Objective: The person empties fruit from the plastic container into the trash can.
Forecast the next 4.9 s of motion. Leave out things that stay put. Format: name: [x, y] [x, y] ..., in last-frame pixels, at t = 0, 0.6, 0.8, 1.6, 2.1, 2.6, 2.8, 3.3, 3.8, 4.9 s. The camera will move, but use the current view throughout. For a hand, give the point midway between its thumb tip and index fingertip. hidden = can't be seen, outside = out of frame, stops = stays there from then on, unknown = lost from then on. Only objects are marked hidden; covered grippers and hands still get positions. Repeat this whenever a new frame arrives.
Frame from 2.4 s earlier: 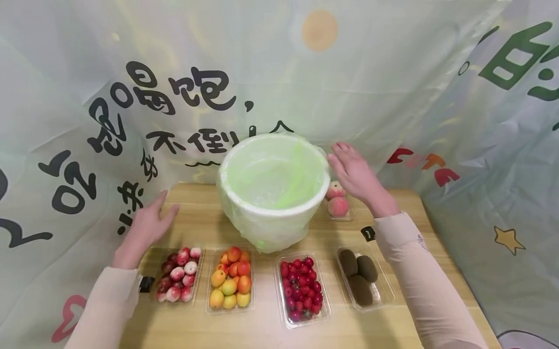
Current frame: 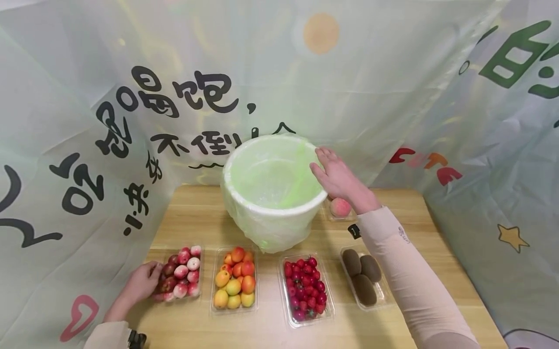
clear plastic fruit container: [178, 273] [176, 261] [176, 257] [172, 216] [175, 193] [188, 173] [192, 166] [215, 151] [227, 144] [254, 140]
bunch of red and white plums: [179, 273] [177, 261] [177, 257] [173, 215] [176, 192] [191, 172] [195, 165] [217, 151] [229, 145] [255, 143]
left hand: [164, 271] [161, 257] [159, 253] [154, 211] [156, 187] [171, 167] [178, 160] [200, 146] [211, 140] [237, 135]

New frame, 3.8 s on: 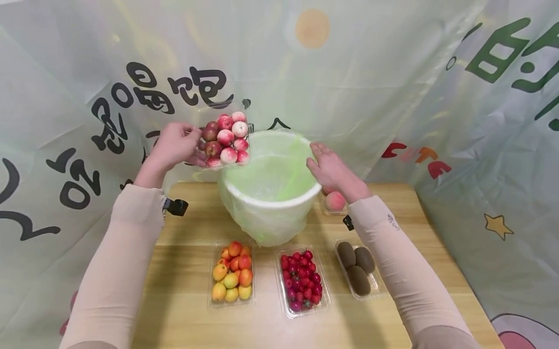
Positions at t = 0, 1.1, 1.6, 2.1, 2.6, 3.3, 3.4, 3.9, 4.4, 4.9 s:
clear plastic fruit container: [223, 139] [250, 135] [255, 134] [255, 134] [257, 135] [255, 134] [255, 134] [255, 131] [256, 127] [257, 124]
bunch of red and white plums: [224, 140] [250, 138] [256, 138] [256, 139] [257, 139] [255, 138] [255, 139] [254, 137] [257, 143] [259, 145]
left hand: [207, 135] [233, 131] [236, 130] [237, 131] [238, 129] [236, 127] [236, 127] [235, 125] stops

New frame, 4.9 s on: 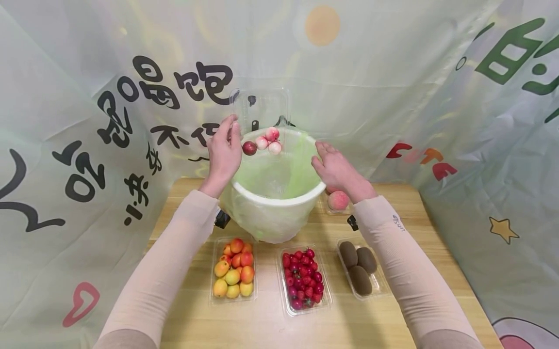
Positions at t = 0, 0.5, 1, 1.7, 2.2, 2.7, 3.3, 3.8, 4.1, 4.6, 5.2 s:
clear plastic fruit container: [263, 121] [264, 119] [263, 118] [263, 116] [263, 115] [263, 117] [262, 117] [260, 116] [250, 110] [212, 105] [175, 145]
bunch of red and white plums: [265, 142] [266, 147] [262, 142] [261, 141] [249, 142] [249, 142] [249, 144] hidden hidden hidden hidden
left hand: [241, 119] [241, 117] [241, 115] [239, 114] [238, 113] [239, 114] [238, 115] [238, 113] [230, 110] [197, 107] [157, 140]

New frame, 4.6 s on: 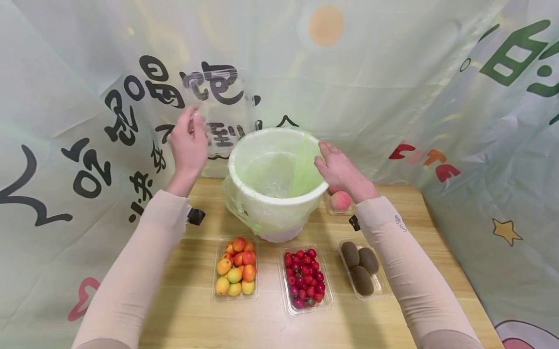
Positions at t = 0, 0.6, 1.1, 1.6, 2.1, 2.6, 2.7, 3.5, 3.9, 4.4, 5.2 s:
clear plastic fruit container: [217, 105] [180, 143] [182, 187] [186, 224] [183, 245] [183, 259] [183, 260] [181, 265] stops
left hand: [202, 107] [163, 139] [164, 182] [167, 217] [166, 236] [166, 246] [167, 247] unknown

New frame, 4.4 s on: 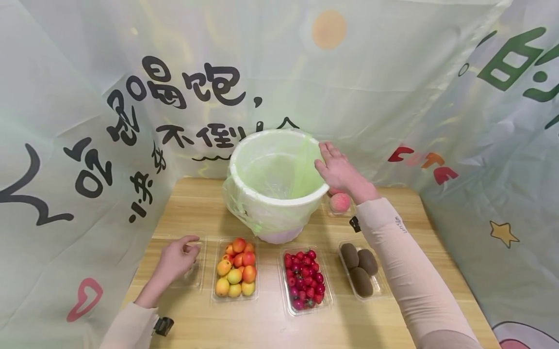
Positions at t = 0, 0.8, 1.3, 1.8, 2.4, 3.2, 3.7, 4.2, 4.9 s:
clear plastic fruit container: [236, 269] [236, 269] [238, 270] [238, 270] [234, 267] [229, 271] [229, 265] [228, 253] [230, 232]
bunch of yellow and orange apricots: [237, 269] [237, 269] [239, 269] [239, 269] [234, 266] [230, 270] [230, 264] [229, 251] [232, 230]
left hand: [201, 244] [216, 253] [220, 257] [224, 262] [220, 259] [218, 259] [217, 250] [215, 236] [216, 212]

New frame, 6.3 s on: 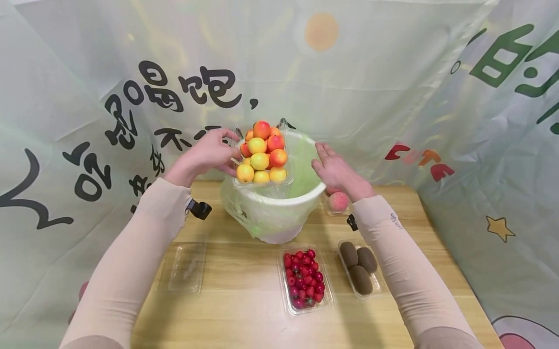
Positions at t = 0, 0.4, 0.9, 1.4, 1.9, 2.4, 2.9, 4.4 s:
clear plastic fruit container: [263, 157] [267, 146] [265, 139] [265, 139] [265, 137] [266, 133] [266, 133] [266, 129]
bunch of yellow and orange apricots: [263, 154] [267, 146] [267, 142] [265, 143] [264, 140] [265, 137] [267, 139] [265, 150]
left hand: [242, 149] [247, 139] [247, 133] [246, 134] [246, 130] [247, 129] stops

